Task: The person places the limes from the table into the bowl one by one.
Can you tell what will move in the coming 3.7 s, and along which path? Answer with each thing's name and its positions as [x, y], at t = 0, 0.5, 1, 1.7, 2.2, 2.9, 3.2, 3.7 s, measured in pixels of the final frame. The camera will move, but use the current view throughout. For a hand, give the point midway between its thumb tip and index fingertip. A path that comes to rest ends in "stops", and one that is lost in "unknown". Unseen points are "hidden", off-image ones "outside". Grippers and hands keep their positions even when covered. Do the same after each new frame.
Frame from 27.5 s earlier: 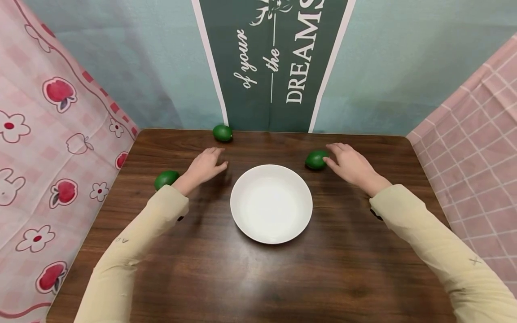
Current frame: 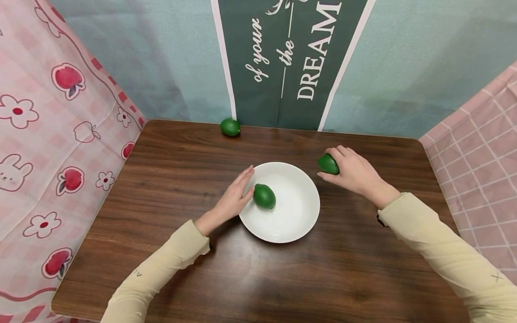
green lime: [329, 164] [325, 164] [320, 163] [309, 167] [300, 173] [291, 182] [288, 186] [286, 190]
right hand: [330, 165] [326, 164] [320, 164] [308, 168] [300, 173] [289, 182] [287, 187] [285, 191]

